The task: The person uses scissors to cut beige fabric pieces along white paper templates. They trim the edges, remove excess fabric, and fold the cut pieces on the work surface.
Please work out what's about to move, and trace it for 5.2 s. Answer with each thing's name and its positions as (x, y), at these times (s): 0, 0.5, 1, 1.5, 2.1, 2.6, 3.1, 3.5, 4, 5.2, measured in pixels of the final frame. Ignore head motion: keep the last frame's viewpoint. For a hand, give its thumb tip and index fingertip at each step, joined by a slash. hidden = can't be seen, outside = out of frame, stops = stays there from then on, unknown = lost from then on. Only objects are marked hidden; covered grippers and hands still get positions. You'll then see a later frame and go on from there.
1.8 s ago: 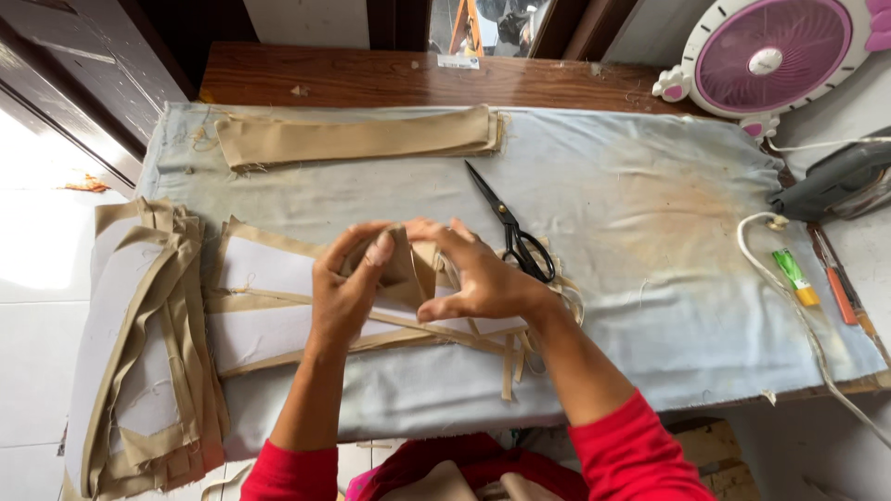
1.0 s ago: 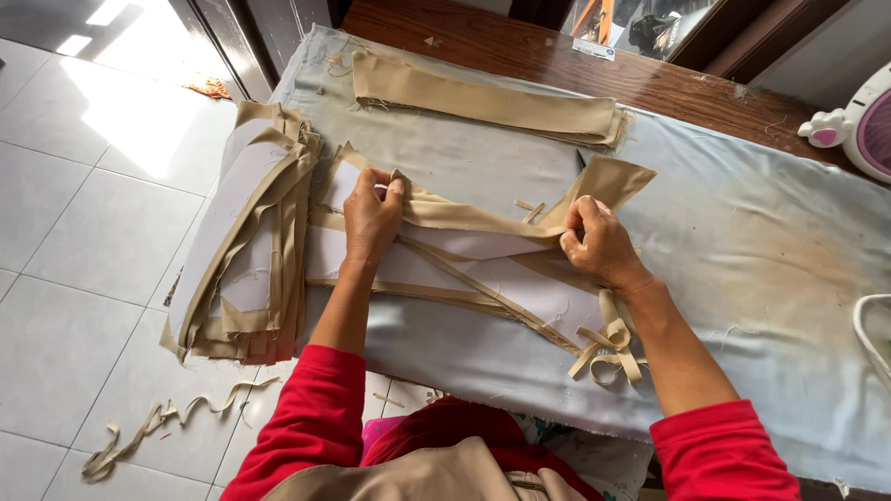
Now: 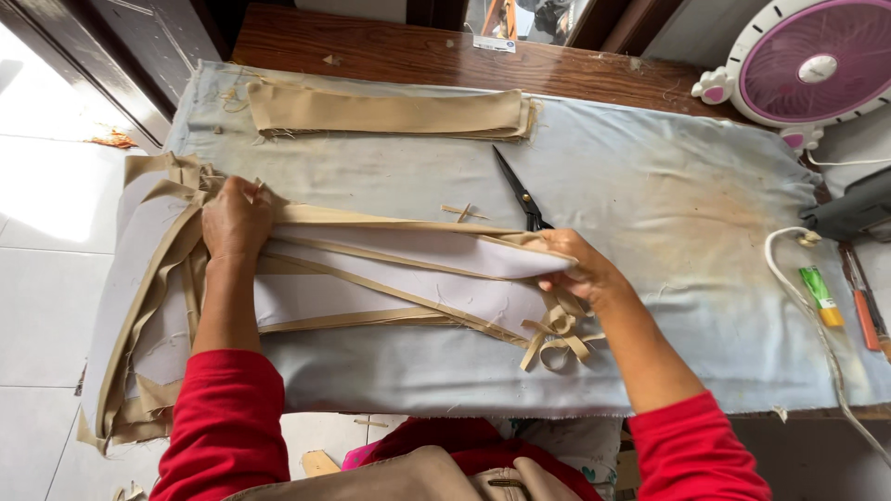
beige collar piece with white lining: (406, 237) (421, 244) (421, 238) (416, 238) (419, 239) (417, 232) (485, 193) (464, 216) (459, 227) (401, 227)
left hand: (267, 190)/(255, 193) (475, 236)/(473, 232) (493, 272)/(498, 254) (494, 262)/(492, 244) (523, 269)/(531, 255) (503, 283)/(498, 258) (505, 269)/(505, 253) (500, 255)/(492, 235) (468, 238)/(471, 210) (486, 260)/(486, 233)
right hand: (522, 244)/(521, 252) (536, 234)/(529, 247) (525, 251)/(520, 248) (564, 251)/(557, 253) (533, 263)/(516, 263) (507, 271)/(491, 259) (498, 297)/(494, 278) (548, 280)/(532, 274) (531, 279)/(515, 264) (508, 268)/(513, 257)

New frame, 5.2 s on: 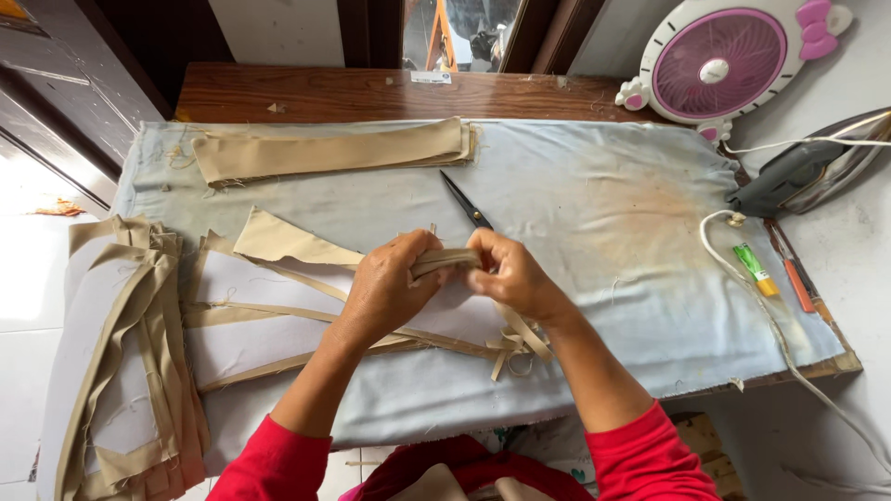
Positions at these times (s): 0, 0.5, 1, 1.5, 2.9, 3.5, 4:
beige collar piece with white lining: (355, 259) (374, 274) (382, 294) (344, 275) (393, 276) (402, 252) (343, 211)
left hand: (441, 278)/(438, 253) (452, 284)/(450, 261) (459, 296)/(468, 276) (438, 229)/(428, 191) (425, 217)/(436, 208) (414, 250)/(431, 226) (341, 260)/(353, 245)
right hand: (464, 283)/(467, 272) (471, 249)/(483, 240) (462, 247)/(474, 242) (451, 221)/(468, 224) (464, 227)/(457, 215) (487, 214)/(485, 217) (452, 223)/(452, 223)

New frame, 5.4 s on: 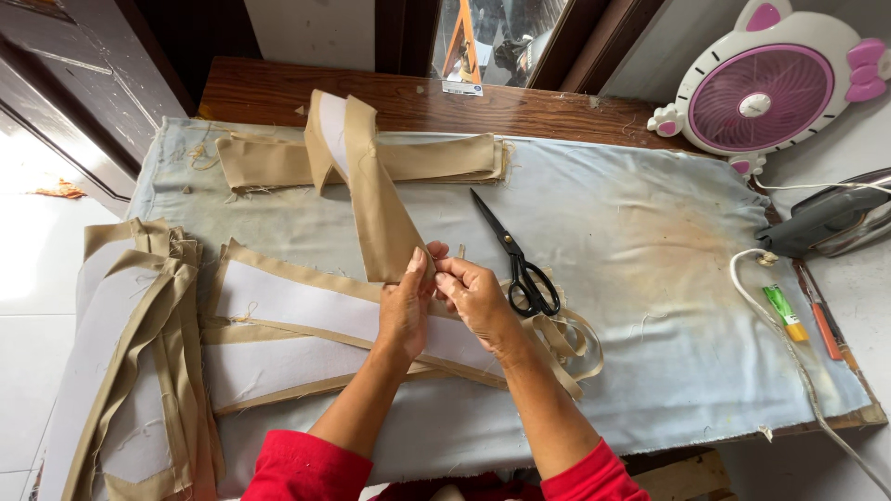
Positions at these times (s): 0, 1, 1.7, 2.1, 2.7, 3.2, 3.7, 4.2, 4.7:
beige collar piece with white lining: (365, 164) (367, 179) (464, 274) (484, 272) (432, 275) (416, 289) (417, 288) (420, 295) (447, 306)
left hand: (421, 250)/(435, 242) (409, 249)/(427, 247) (310, 199)/(356, 186) (373, 224)/(353, 183) (275, 272)/(274, 247) (294, 276)/(280, 250) (283, 280)/(273, 259) (276, 277)/(231, 229) (418, 315)/(423, 305)
right hand: (436, 275)/(426, 270) (440, 284)/(426, 283) (582, 361)/(594, 372) (619, 342)/(617, 350) (598, 279)/(599, 286) (458, 292)/(456, 281) (502, 312)/(509, 347) (449, 293)/(457, 297) (467, 311)/(477, 313)

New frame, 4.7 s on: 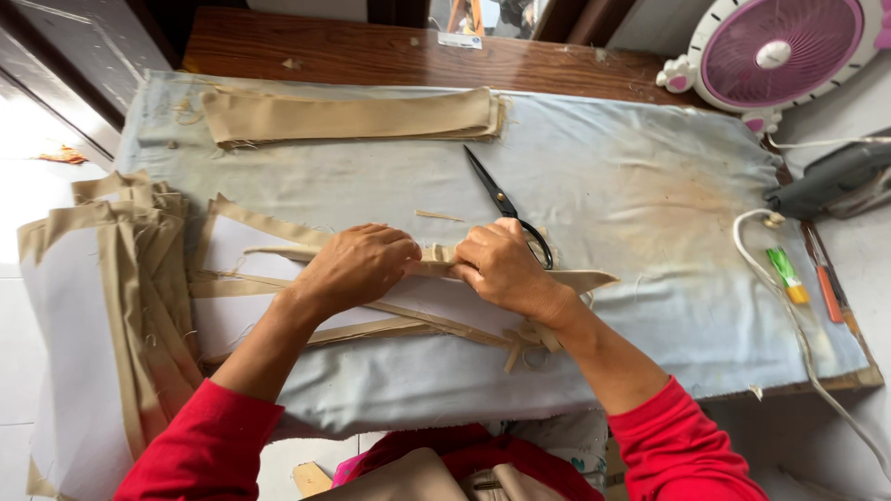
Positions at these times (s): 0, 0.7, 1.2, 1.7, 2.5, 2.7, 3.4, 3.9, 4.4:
beige collar piece with white lining: (434, 260) (341, 272) (342, 275) (431, 252) (371, 137) (360, 109) (367, 118) (356, 115) (369, 113)
left hand: (405, 269)/(409, 259) (428, 256)/(429, 264) (419, 248)/(418, 255) (403, 254)/(402, 259) (206, 134)/(215, 120) (222, 131)/(211, 103) (237, 145)/(231, 116) stops
right hand: (454, 266)/(464, 267) (498, 264)/(498, 265) (549, 234)/(544, 228) (602, 214)/(592, 214) (540, 126)/(535, 124) (507, 95)/(491, 76) (330, 101)/(321, 89) (367, 60)/(368, 64) (586, 65)/(580, 67)

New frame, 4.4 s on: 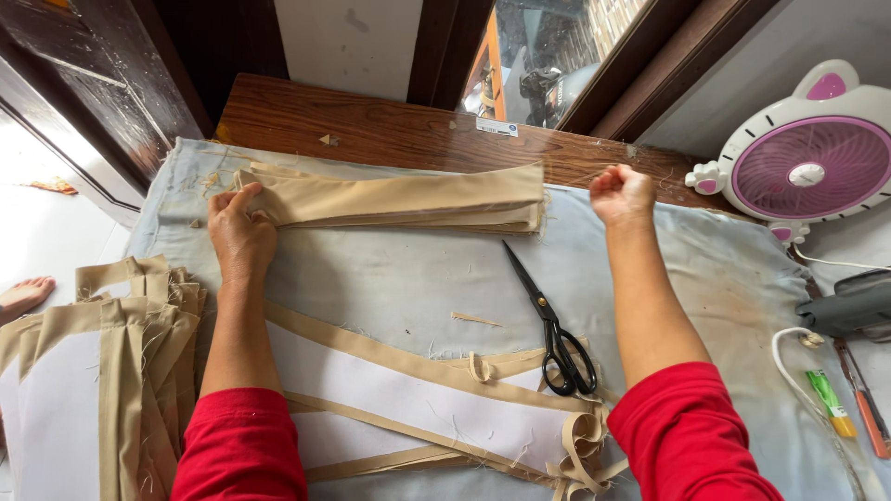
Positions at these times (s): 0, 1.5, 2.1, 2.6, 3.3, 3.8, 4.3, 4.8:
beige collar piece with white lining: (401, 193) (388, 198) (386, 197) (384, 206) (391, 203) (399, 204) (404, 221) (404, 221)
black tailor scissors: (544, 308) (544, 308) (544, 308) (544, 308) (544, 308) (544, 308) (547, 313) (581, 338)
left hand: (257, 217)/(258, 187) (248, 212)/(252, 183) (231, 168)/(236, 166) (228, 171)/(231, 184) (242, 182)/(240, 184) (254, 195)/(223, 160) (460, 335)/(466, 318) (519, 439)/(521, 390)
right hand: (621, 164)/(616, 167) (574, 218)/(562, 215) (533, 175)/(532, 181) (527, 184)/(531, 189) (524, 187)/(529, 194) (548, 218)/(551, 192) (547, 376)/(559, 357) (548, 493)/(554, 410)

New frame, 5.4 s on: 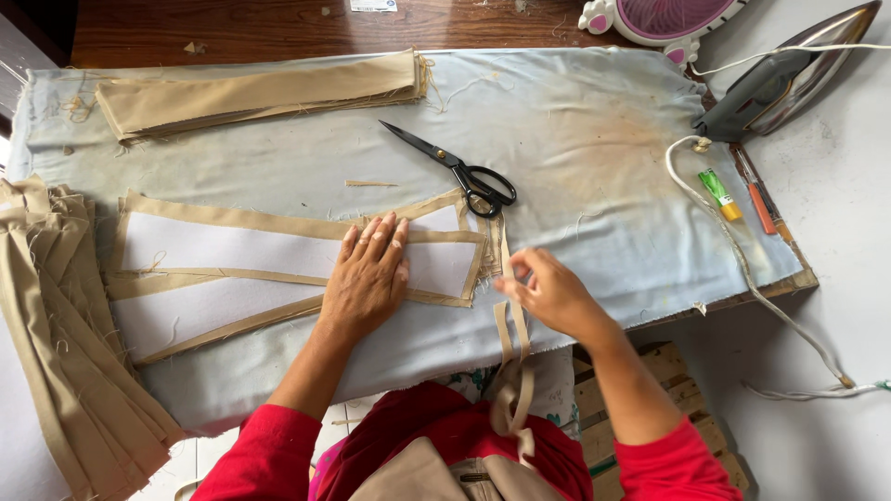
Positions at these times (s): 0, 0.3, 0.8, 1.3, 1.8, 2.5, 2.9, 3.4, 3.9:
beige fabric piece with white template: (299, 253) (299, 253) (304, 255) (370, 315) (359, 273) (320, 150) (340, 155) stops
black tailor scissors: (448, 159) (448, 159) (448, 159) (448, 159) (448, 159) (448, 159) (454, 162) (520, 216) (511, 277)
bunch of beige fabric trimmings: (512, 369) (521, 317) (507, 415) hidden hidden hidden hidden hidden hidden
left hand: (405, 264)/(407, 223) (400, 266)/(405, 224) (398, 267)/(408, 242) (297, 287)/(324, 273) (344, 229)/(330, 216) (240, 55)/(200, 52) (371, 234)/(336, 181) (366, 246)/(368, 224) (376, 243)/(371, 221)
right hand: (499, 288)/(508, 271) (524, 294)/(522, 297) (436, 266)/(433, 222) (479, 309)/(450, 289) (440, 340)/(434, 332) (380, 246)/(385, 242) (482, 188)/(492, 172) (546, 267)/(556, 265) (503, 346)/(517, 333)

